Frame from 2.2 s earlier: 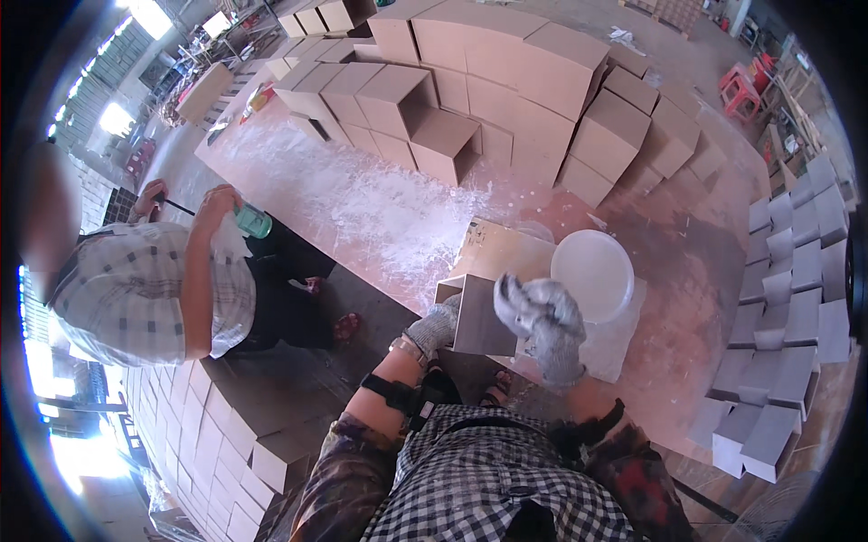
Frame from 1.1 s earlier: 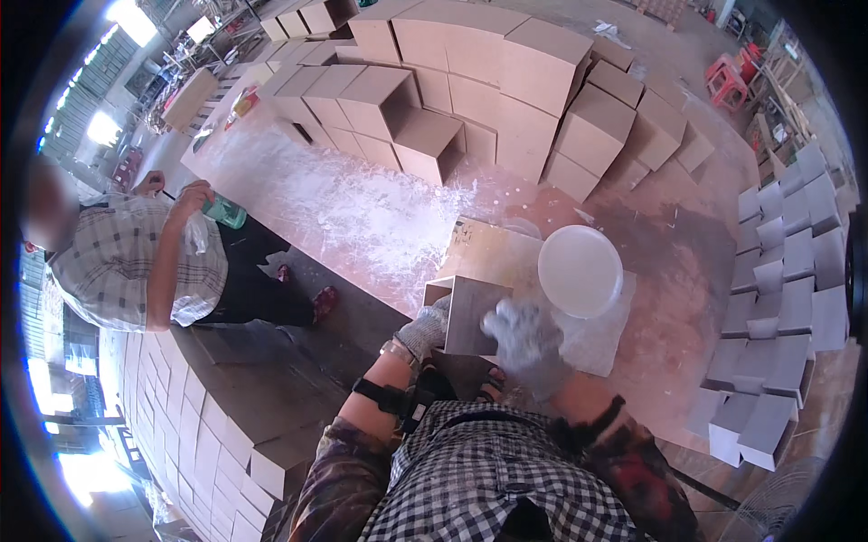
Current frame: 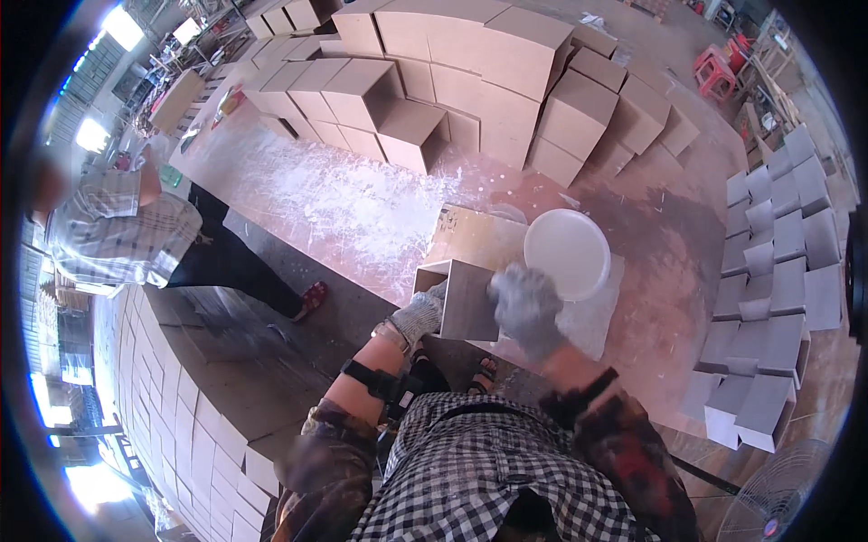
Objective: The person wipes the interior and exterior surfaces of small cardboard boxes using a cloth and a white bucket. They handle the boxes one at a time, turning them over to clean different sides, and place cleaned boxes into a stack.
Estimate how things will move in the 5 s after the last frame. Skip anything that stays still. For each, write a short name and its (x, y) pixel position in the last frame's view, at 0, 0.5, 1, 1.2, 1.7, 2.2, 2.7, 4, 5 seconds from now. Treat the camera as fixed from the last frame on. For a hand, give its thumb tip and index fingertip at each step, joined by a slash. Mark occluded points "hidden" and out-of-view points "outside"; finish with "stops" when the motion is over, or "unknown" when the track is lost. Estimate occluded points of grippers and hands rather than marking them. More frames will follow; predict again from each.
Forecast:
white-coated open box: (460, 299) (465, 301) (467, 302) (462, 297) (453, 296) (461, 293) (428, 278) (352, 277) (349, 224)
grey wiping cloth: (510, 289) (502, 262) (505, 271) (475, 328) (473, 303) (488, 359) (535, 304) (566, 296) (587, 310)
left hand: (463, 317)/(466, 293) (467, 321)/(474, 288) (473, 320)/(481, 287) (468, 327)/(476, 293) (466, 326)/(469, 299) (460, 316)/(464, 294) (427, 312)/(429, 283) (372, 310)/(362, 265) (375, 258)/(378, 217)
right hand: (501, 299)/(501, 296) (492, 273)/(494, 267) (491, 274)/(494, 267) (458, 346)/(456, 340) (470, 307)/(467, 299) (484, 376)/(472, 364) (544, 305)/(548, 292) (585, 298)/(577, 257) (606, 319)/(604, 277)

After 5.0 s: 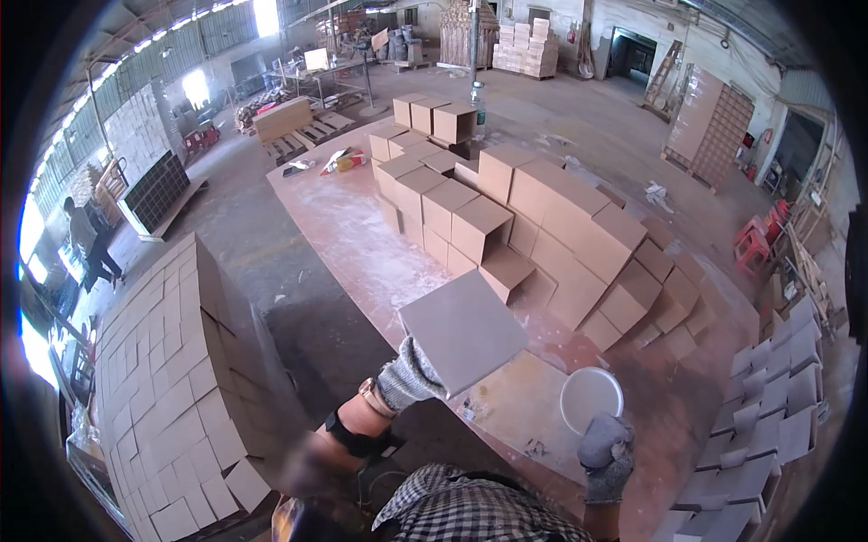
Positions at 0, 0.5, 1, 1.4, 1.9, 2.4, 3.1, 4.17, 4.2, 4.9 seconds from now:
white-coated open box: (464, 331) (491, 366) (516, 383) (516, 382) (518, 382) (514, 403) (526, 405) (496, 392) (497, 394) (515, 384)
grey wiping cloth: (601, 440) (599, 448) (607, 461) (607, 466) (589, 471) (555, 365) (567, 380) (561, 410) (559, 409) (565, 414)
left hand: (472, 362)/(488, 334) (496, 386)/(513, 372) (530, 364)/(528, 361) (525, 369)/(524, 372) (510, 376)/(513, 378) (511, 392)/(520, 392) (537, 393)/(545, 385) (506, 368)/(505, 381) (507, 369)/(506, 382) (528, 375)/(529, 368)
right hand: (614, 447)/(619, 420) (612, 453)/(616, 435) (620, 458)/(622, 445) (622, 467)/(626, 453) (599, 474)/(608, 459) (556, 370)/(565, 362) (565, 382)/(576, 373) (565, 415)/(574, 407) stops

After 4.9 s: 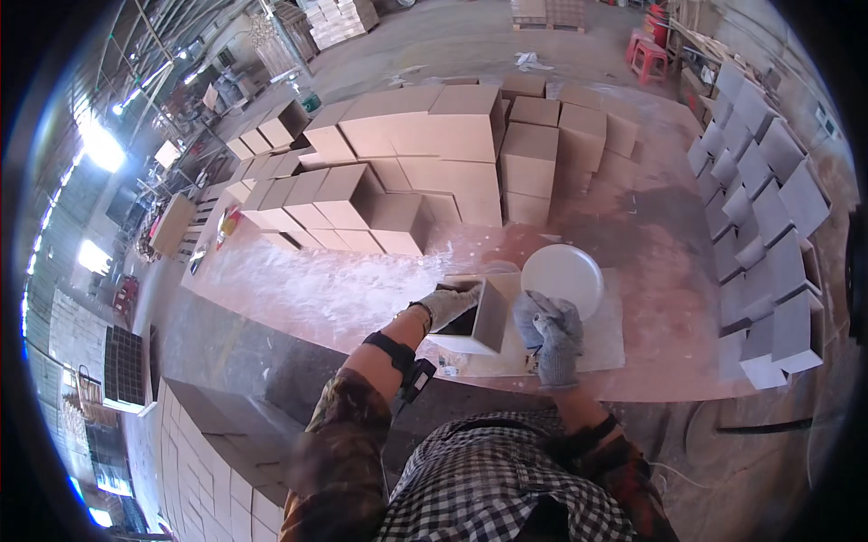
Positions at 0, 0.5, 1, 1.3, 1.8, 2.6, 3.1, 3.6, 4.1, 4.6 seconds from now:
white-coated open box: (472, 317) (463, 311) (459, 297) (452, 308) (457, 327) (470, 316) (554, 285) (733, 236) (809, 281) (803, 286)
grey wiping cloth: (534, 317) (562, 337) (559, 342) (545, 328) (460, 278) (590, 368) (660, 388) (710, 476) (725, 477) (743, 466)
left hand: (476, 301)/(477, 292) (461, 287)/(464, 277) (448, 276)/(458, 280) (447, 297)/(456, 291) (459, 304)/(464, 298) (468, 306)/(472, 295) (524, 291)/(537, 271) (721, 238)/(735, 217) (819, 272)/(814, 265) (817, 270)/(807, 269)
right hand: (536, 320)/(543, 305) (567, 343)/(574, 322) (565, 346)/(571, 333) (549, 329)/(556, 314) (464, 281)/(466, 269) (590, 379)/(599, 357) (662, 395)/(672, 374) (716, 470)/(724, 468) (726, 486)/(735, 479) (750, 470)/(741, 474)

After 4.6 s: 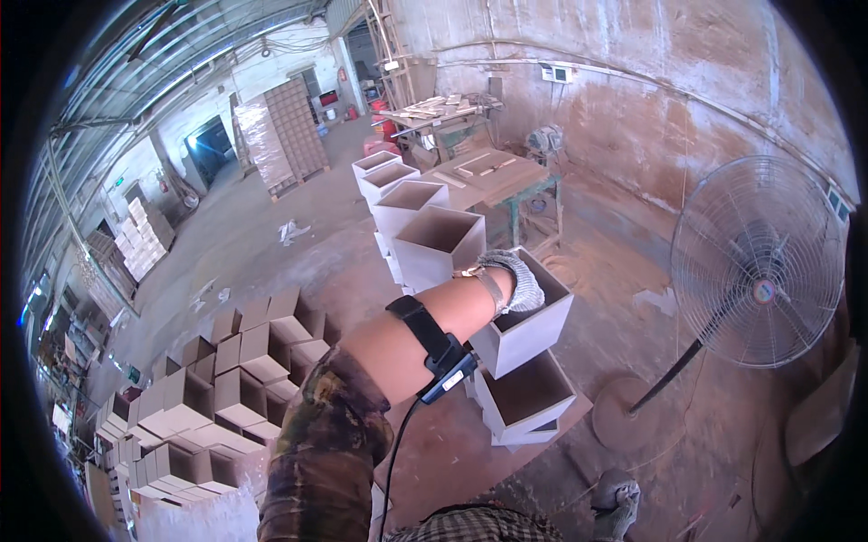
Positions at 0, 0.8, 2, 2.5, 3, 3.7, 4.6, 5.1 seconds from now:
white-coated open box: (522, 320) (498, 323) (487, 289) (496, 300) stops
grey wiping cloth: (612, 491) (599, 488) (591, 473) (584, 476) (550, 496) (402, 501) (446, 512) (448, 524)
left hand: (522, 295)/(517, 300) (511, 300)/(513, 297) (517, 344)/(496, 324) (511, 339)/(500, 302) (361, 465)/(352, 453) (241, 511)/(239, 507) (227, 432)/(221, 411) (206, 421)/(204, 413)
right hand: (625, 487)/(617, 496) (610, 482)/(610, 489) (600, 470)/(603, 474) (595, 470)/(601, 475) (557, 490)/(557, 485) (418, 494)/(405, 475) (449, 508)/(446, 490) (459, 520)/(456, 503)

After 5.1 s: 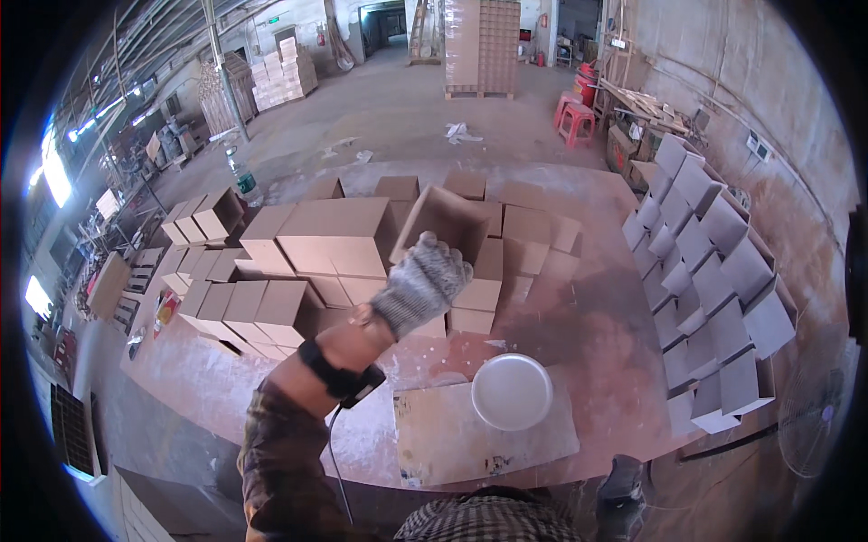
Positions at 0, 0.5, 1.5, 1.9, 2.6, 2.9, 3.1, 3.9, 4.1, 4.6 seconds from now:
grey wiping cloth: (623, 480) (604, 433) (532, 447) (441, 484) (470, 481) (443, 453) (462, 443) (462, 461) (490, 424) (536, 392)
brown open box: (441, 230) (434, 428) (434, 471) (433, 469) (442, 468) stops
left hand: (450, 280)/(452, 269) (409, 430)/(411, 422) (389, 476)/(401, 472) (384, 468)/(404, 472) (392, 452)/(403, 466) (392, 457)/(406, 471) (391, 459)/(410, 473) (395, 456)/(409, 472) (389, 461)/(407, 475) (387, 466)/(409, 477)
right hand: (644, 477)/(636, 462) (621, 430)/(605, 414) (534, 448)/(527, 435) (447, 491)/(440, 489) (469, 487)/(463, 487) (439, 458)/(435, 457) (453, 444)/(452, 436) (453, 457)/(450, 449) (484, 416)/(482, 404) (527, 397)/(524, 387)

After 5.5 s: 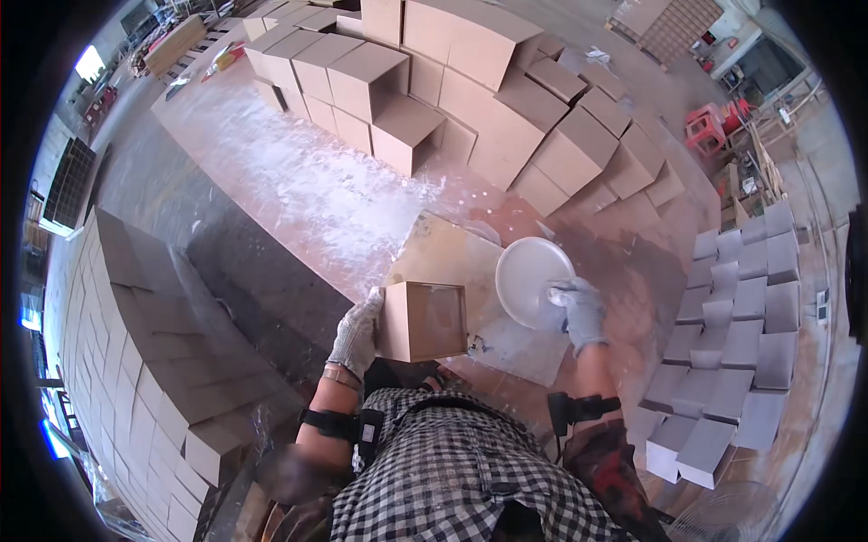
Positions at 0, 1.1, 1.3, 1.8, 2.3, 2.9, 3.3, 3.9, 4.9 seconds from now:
grey wiping cloth: (560, 301) (457, 298) (461, 338) (479, 311) (447, 330) (466, 311) (438, 311) (456, 310) (450, 313)
left hand: (375, 290)/(390, 296) (382, 290)/(398, 298) (382, 289)/(397, 299) (390, 290)/(404, 295) (389, 285)/(403, 293) (388, 283)/(399, 288) (387, 281)/(389, 288) (394, 275)/(394, 289) (396, 276)/(397, 294)
right hand: (551, 295)/(553, 286) (448, 297)/(454, 288) (451, 336)/(458, 329) (472, 297)/(480, 291) (443, 326)/(439, 314) (462, 297)/(467, 288) (432, 302)/(432, 291) (451, 317)/(454, 303) (436, 299)/(454, 292)

